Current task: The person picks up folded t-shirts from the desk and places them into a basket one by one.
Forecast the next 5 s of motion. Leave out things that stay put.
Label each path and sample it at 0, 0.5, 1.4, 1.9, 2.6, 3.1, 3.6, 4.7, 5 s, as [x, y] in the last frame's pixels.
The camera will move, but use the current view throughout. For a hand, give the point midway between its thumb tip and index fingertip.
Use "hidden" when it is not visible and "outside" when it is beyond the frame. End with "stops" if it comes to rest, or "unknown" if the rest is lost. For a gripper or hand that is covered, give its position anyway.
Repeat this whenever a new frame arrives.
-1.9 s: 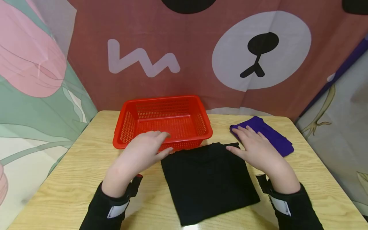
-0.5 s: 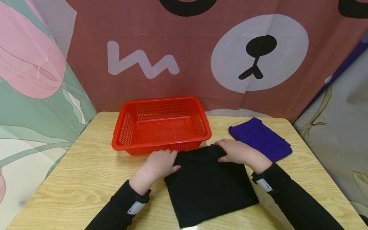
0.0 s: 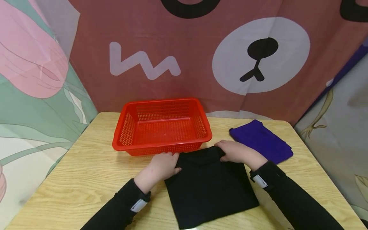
black folded t-shirt: [209, 185] [209, 185] [209, 185] [210, 186] [210, 184] [207, 174] [199, 159] [180, 124] [173, 115]
left hand: [180, 164] [176, 160] [176, 159] [176, 158] [178, 156] [174, 149] [166, 136] [139, 100] [129, 88]
right hand: [219, 154] [217, 151] [218, 151] [222, 152] [229, 149] [231, 144] [226, 135] [212, 99] [206, 88]

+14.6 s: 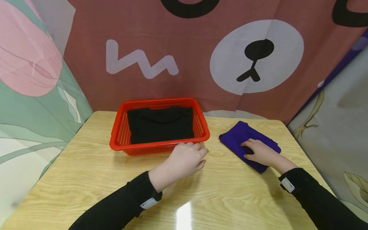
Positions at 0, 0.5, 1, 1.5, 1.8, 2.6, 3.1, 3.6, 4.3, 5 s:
purple folded t-shirt: [250, 146] [241, 151] [237, 158] [236, 163] [236, 165] [237, 166] [238, 165] stops
left hand: [205, 158] [204, 160] [206, 161] [211, 161] [214, 163] [226, 156] [228, 148] [226, 146] [227, 145] [226, 143]
right hand: [244, 152] [239, 161] [236, 168] [234, 174] [234, 175] [241, 156] [245, 150] [247, 150] [247, 149] [249, 152]

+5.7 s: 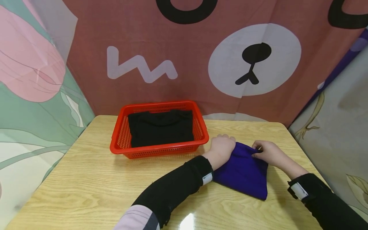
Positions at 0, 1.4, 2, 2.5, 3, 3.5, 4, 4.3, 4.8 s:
purple folded t-shirt: [241, 170] [245, 145] [237, 133] [222, 128] [201, 124] [185, 124] [171, 126] [166, 129] [162, 132]
left hand: [231, 145] [238, 135] [225, 119] [205, 113] [182, 109] [167, 110] [152, 113] [148, 117] [145, 122]
right hand: [254, 154] [272, 133] [267, 120] [247, 113] [223, 108] [206, 106] [191, 110] [186, 117] [179, 121]

